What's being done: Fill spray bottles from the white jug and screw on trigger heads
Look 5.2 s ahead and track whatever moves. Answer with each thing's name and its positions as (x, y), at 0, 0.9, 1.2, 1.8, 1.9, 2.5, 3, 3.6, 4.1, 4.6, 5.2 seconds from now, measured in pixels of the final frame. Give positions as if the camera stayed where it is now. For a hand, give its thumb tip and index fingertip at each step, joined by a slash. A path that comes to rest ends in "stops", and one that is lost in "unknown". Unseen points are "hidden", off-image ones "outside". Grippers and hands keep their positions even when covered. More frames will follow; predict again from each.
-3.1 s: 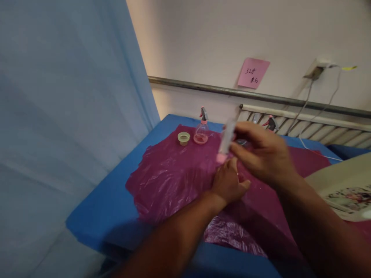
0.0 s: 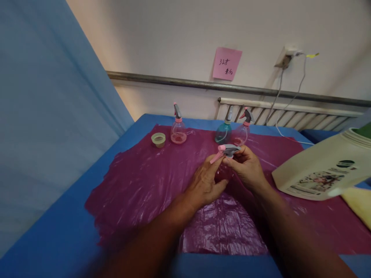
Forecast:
clear pink spray bottle: (222, 172) (224, 172) (224, 172) (224, 172) (224, 171) (224, 171) (223, 171) (221, 158) (203, 134) stops
grey and pink trigger head: (228, 151) (226, 148) (228, 147) (229, 146) (228, 146) (228, 146) (228, 146) (233, 130) (207, 111) (207, 114) (205, 115)
left hand: (226, 180)/(225, 154) (224, 179)/(224, 152) (224, 180)/(224, 151) (225, 180)/(223, 151) (224, 180)/(224, 150) (225, 180)/(223, 149) (225, 182)/(220, 150) (223, 174)/(212, 152) (218, 177)/(218, 178) (218, 179)/(218, 180) (216, 185)/(217, 180)
right hand: (223, 160)/(232, 156) (224, 159)/(228, 142) (228, 159)/(230, 140) (228, 158)/(232, 141) (228, 158)/(231, 142) (229, 159)/(230, 144) (227, 161)/(225, 148) (227, 142)/(229, 135) (204, 120)/(206, 116) (205, 123)/(210, 115) (178, 126)/(182, 120)

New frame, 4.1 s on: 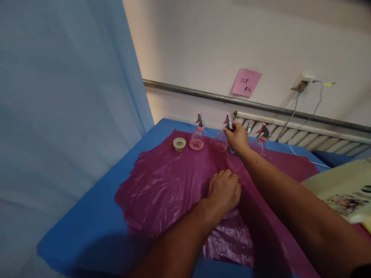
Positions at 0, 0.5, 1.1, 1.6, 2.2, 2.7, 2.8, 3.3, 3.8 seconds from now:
clear pink spray bottle: (197, 141) (197, 141) (198, 141) (199, 141) (253, 178) (240, 183) stops
grey and pink trigger head: (200, 120) (200, 120) (201, 122) (206, 120) (266, 150) (255, 162) stops
left hand: (238, 185)/(236, 186) (237, 187)/(235, 188) (234, 192)/(234, 188) (234, 192)/(234, 188) (229, 183)/(229, 183) (248, 191)/(242, 168) (249, 192)/(243, 169) (247, 192)/(241, 170) (244, 191)/(242, 170)
right hand: (225, 129)/(226, 125) (225, 132)/(230, 125) (199, 132)/(203, 127) (201, 129)/(203, 129) (257, 162)/(258, 159) (247, 174)/(247, 169) (247, 175)/(246, 170) (248, 172)/(249, 165) (249, 172)/(250, 166)

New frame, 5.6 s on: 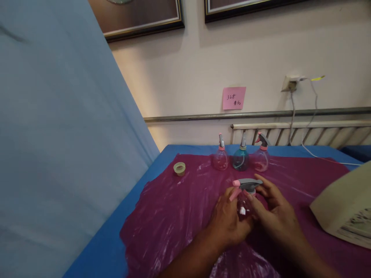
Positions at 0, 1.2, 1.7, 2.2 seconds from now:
grey and pink trigger head: (246, 186) (248, 189) (244, 187) (264, 177)
right hand: (247, 195)/(254, 177) (244, 191)/(246, 186) (244, 192)/(245, 183) (256, 184)/(252, 174)

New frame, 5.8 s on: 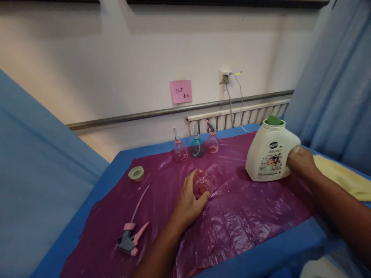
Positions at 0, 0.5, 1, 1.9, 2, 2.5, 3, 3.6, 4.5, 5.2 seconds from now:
clear pink spray bottle: (202, 185) (202, 186) (202, 186) (186, 181) (184, 182) (175, 177) (175, 174) stops
white jug with green spout: (271, 153) (253, 156) (245, 161) (240, 161) (240, 160) (238, 161) (234, 163) (231, 164) (230, 166) (231, 167)
left hand: (205, 193)/(196, 171) (205, 195)/(195, 173) (204, 197)/(194, 174) (189, 182)/(177, 169) (188, 183)/(177, 170) (180, 180)/(169, 160) (180, 183)/(176, 155) (173, 187)/(179, 161) (167, 190)/(179, 166) (166, 188)/(178, 166)
right hand: (283, 149)/(280, 154) (268, 144)/(261, 144) (256, 145)/(252, 147) (251, 144)/(252, 142) (252, 143)/(252, 142) (249, 144)/(251, 143) (243, 146)/(244, 142) (238, 148)/(241, 145) (236, 149)/(240, 148) (237, 149)/(240, 148)

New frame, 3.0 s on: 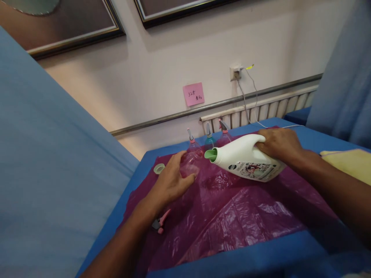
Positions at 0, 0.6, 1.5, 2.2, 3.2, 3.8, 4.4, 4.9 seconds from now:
clear pink spray bottle: (189, 168) (190, 168) (189, 168) (191, 167) (192, 167) (194, 167) (195, 166) (197, 166)
left hand: (193, 175)/(189, 152) (188, 178)/(192, 157) (183, 181)/(193, 161) (182, 179)/(192, 161) (182, 176)/(191, 162) (184, 174)/(192, 161) (184, 173)/(192, 161) (185, 170)/(193, 161)
right hand: (256, 141)/(258, 137) (250, 143)/(254, 140) (248, 144)/(253, 143) (248, 144)/(252, 144) (247, 145)/(251, 145) stops

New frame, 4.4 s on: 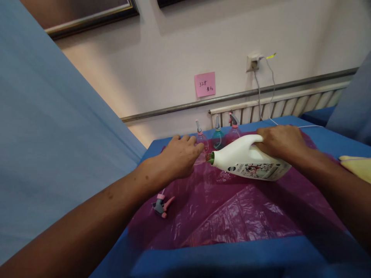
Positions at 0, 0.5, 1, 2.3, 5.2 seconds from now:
clear pink spray bottle: (201, 157) (203, 157) (205, 156) (204, 146) (222, 172)
white jug with green spout: (250, 158) (250, 158) (251, 158) (259, 154) (269, 171)
left hand: (190, 162)/(198, 152) (191, 160)/(199, 151) (194, 157)/(201, 150) (191, 150)/(205, 137) (225, 178)/(218, 162)
right hand: (258, 139)/(262, 140) (255, 141)/(259, 141) (256, 141)/(261, 140) (265, 136)/(270, 136) unknown

